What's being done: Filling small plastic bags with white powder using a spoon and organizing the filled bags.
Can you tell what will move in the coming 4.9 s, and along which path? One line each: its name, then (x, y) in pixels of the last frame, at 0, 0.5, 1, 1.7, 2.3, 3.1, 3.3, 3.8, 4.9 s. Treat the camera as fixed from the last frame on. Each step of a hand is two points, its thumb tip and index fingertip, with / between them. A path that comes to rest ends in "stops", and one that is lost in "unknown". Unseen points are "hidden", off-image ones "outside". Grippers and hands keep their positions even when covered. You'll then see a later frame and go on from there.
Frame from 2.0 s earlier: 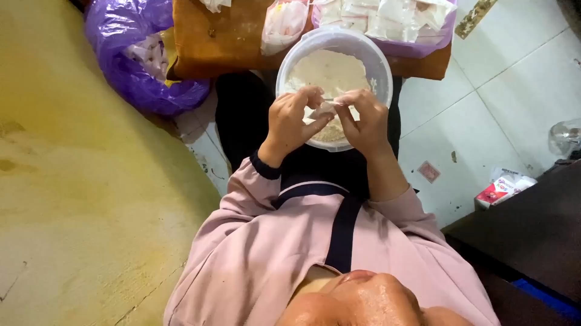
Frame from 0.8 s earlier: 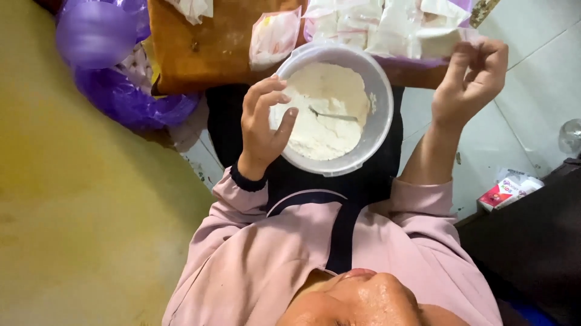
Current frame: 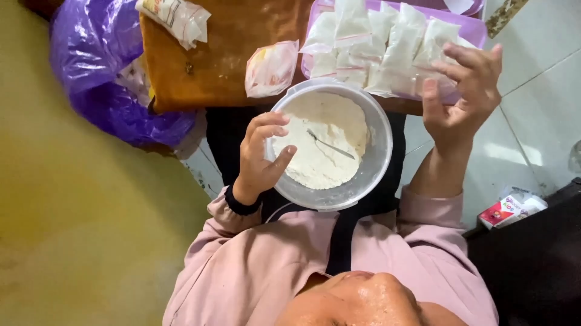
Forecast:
small powder-filled plastic bag: (436, 45) (389, 78) stops
small clear zip bag: hidden hidden hidden (270, 48) (279, 84) (300, 134) (305, 126) (303, 128) (306, 131)
clear pack of empty zip bags: (271, 69) (271, 69) (265, 67) (268, 70) (223, 72) stops
left hand: (295, 147)/(284, 134) (295, 147)/(283, 136) (277, 114)/(264, 101) (266, 57)/(256, 53) (270, 87)/(256, 72) (293, 129)/(291, 126) (297, 131)/(294, 120) (295, 130)/(288, 120) (296, 129)/(285, 119)
right hand: (429, 78)/(431, 70) (298, 52)/(298, 53) (280, 55)/(281, 51) (286, 43)/(284, 45) (302, 88)/(309, 89) (309, 133)/(326, 110) (317, 126)/(332, 110) (312, 134)/(323, 115) (319, 129)/(328, 117)

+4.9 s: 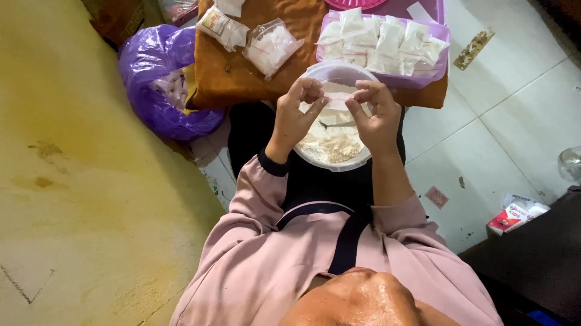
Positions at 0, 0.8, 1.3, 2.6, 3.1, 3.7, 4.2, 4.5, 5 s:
small clear zip bag: (338, 100) (335, 107) (334, 109) (346, 93) (337, 104) (333, 107) stops
left hand: (328, 98)/(320, 87) (328, 99)/(322, 91) (332, 103)/(325, 91) (328, 98)/(320, 87) (353, 126)/(338, 80) (345, 121)/(333, 96) (346, 124)/(334, 100) (345, 125)/(336, 98) (347, 125)/(337, 95)
right hand: (349, 99)/(358, 85) (345, 100)/(350, 86) (337, 104)/(339, 93) (380, 94)/(360, 104) (366, 115)/(343, 108) (357, 132)/(336, 114) (350, 133)/(331, 120) (348, 134)/(332, 124) (348, 134)/(335, 119)

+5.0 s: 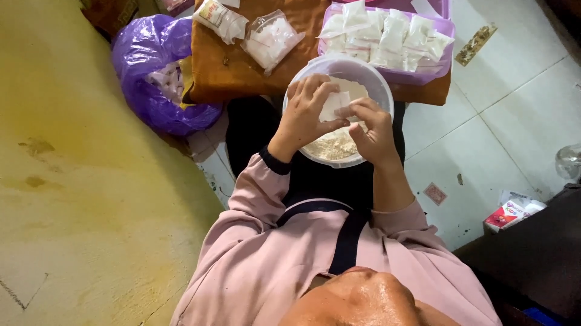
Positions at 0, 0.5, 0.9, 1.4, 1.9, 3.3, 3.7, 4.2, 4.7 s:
small clear zip bag: (336, 105) (335, 109) (334, 107) (310, 98) (310, 99) (306, 102) (330, 108) (330, 108) (322, 103)
long metal spoon: (350, 121) (350, 121) (350, 121) (341, 123) (330, 121) (341, 96) (390, 93) (376, 102) (358, 109)
left hand: (348, 121)/(339, 90) (345, 121)/(340, 97) (347, 116)/(339, 92) (325, 106)/(318, 84) (327, 108)/(314, 85) (330, 114)/(311, 89) (341, 121)/(325, 95) (340, 121)/(325, 101) (339, 114)/(319, 91)
right hand: (352, 131)/(337, 115) (332, 136)/(328, 121) (362, 130)/(349, 103) (356, 129)/(360, 117) (340, 131)/(338, 117) (368, 93)/(366, 88) (452, 87)/(445, 86) (432, 98)/(428, 95) (415, 127)/(411, 125)

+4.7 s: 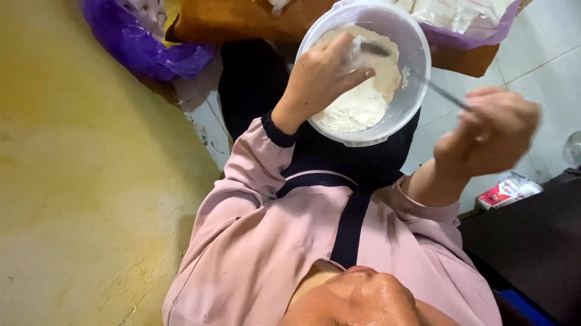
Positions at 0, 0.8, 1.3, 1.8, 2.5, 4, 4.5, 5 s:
small clear zip bag: (353, 56) (328, 44) (329, 44) (330, 46) (358, 59) (339, 44) stops
long metal spoon: (427, 81) (374, 55) (369, 64) (371, 72) (464, 58) (380, 50) (373, 59) (371, 63)
left hand: (372, 73)/(353, 38) (351, 61)/(336, 35) (354, 62)/(338, 39) (355, 64)/(340, 39) (371, 77)/(352, 41) (361, 62)/(345, 31) stops
right hand: (478, 107)/(473, 104) (393, 54)/(393, 49) (386, 57)/(388, 54) (401, 62)/(400, 58) (557, 74)/(548, 69) (404, 47)/(404, 43) (387, 56)/(388, 48) (384, 57)/(385, 52)

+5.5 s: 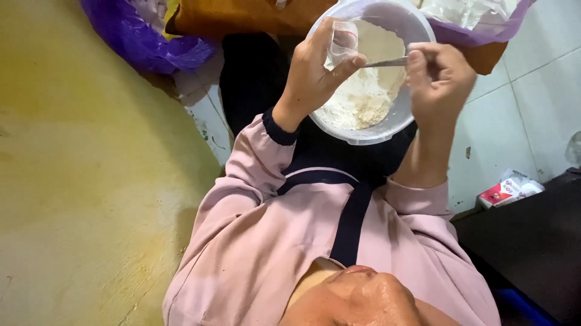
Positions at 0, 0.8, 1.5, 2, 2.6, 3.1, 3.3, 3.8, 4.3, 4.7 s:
small clear zip bag: (343, 43) (358, 56) (359, 50) (349, 42) (346, 41) (344, 41) (344, 41) (345, 41) (346, 43) (350, 44)
long metal spoon: (385, 62) (464, 54) (458, 78) (390, 44) (386, 48) (376, 55) (374, 59) (373, 63) (388, 59) (445, 50)
left hand: (366, 62)/(349, 28) (374, 72)/(356, 33) (373, 67)/(356, 28) (364, 62)/(344, 19) (366, 60)/(351, 26) (363, 57)/(353, 23) (364, 57)/(353, 27) stops
right hand: (412, 53)/(413, 48) (566, 64)/(561, 55) (505, 117)/(512, 98) (420, 39)/(418, 38) (409, 41)/(408, 38) (382, 57)/(388, 44) (375, 65)/(381, 51) (383, 61)/(389, 49) (414, 53)/(418, 43) (502, 51)/(507, 40)

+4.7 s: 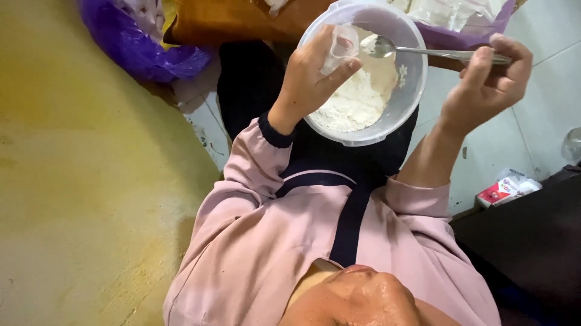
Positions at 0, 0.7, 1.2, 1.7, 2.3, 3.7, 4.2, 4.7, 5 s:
small clear zip bag: (342, 48) (356, 60) (352, 54) (328, 44) (330, 45) (355, 56) (357, 57) (351, 56) (344, 49)
long metal spoon: (434, 53) (440, 66) (455, 80) (369, 55) (361, 68) (457, 50) (422, 72) (452, 82) (398, 46)
left hand: (358, 64)/(342, 26) (368, 78)/(349, 43) (366, 70)/(348, 42) (348, 58)/(334, 26) (351, 59)/(337, 32) (366, 74)/(349, 41) (367, 73)/(348, 47) (365, 72)/(348, 35) (358, 65)/(339, 33)
right hand: (489, 52)/(492, 42) (508, 74)/(523, 61) (496, 101)/(496, 99) (387, 55)/(390, 51) (373, 68)/(378, 59) (523, 62)/(526, 59) (477, 83)/(487, 88) (489, 108)/(490, 106) (434, 55)/(441, 51)

